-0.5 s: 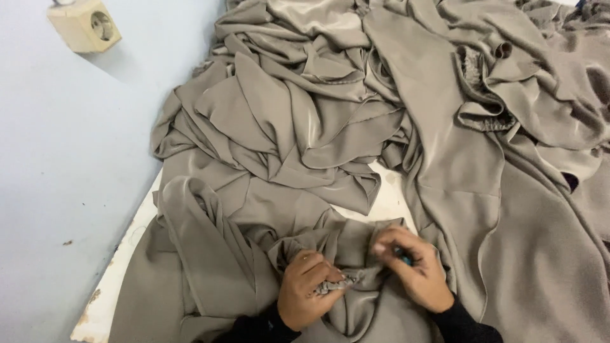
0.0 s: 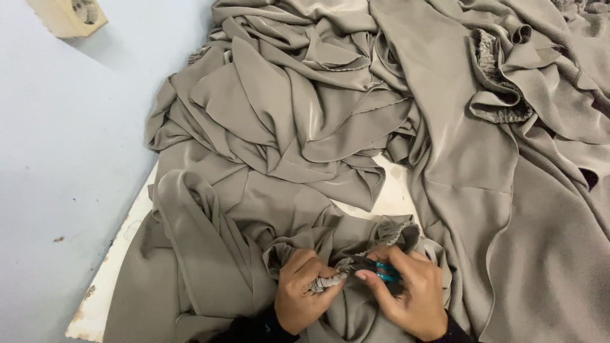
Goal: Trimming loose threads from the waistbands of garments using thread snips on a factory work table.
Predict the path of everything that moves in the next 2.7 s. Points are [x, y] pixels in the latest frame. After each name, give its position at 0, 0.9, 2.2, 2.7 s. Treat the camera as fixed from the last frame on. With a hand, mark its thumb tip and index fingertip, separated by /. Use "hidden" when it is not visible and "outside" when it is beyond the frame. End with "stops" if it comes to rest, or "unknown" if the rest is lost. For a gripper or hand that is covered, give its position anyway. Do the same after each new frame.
teal and black thread snips: [378, 270] [391, 305] [382, 288] [367, 274]
taupe garment with elastic waistband: [345, 267] [352, 257] stops
left hand: [340, 271]/[326, 279] [330, 252]/[319, 268] [323, 245]/[337, 250] [329, 247]/[326, 263]
right hand: [358, 272]/[371, 264] [365, 298]/[365, 290] [371, 289]/[365, 278] [354, 278]/[364, 267]

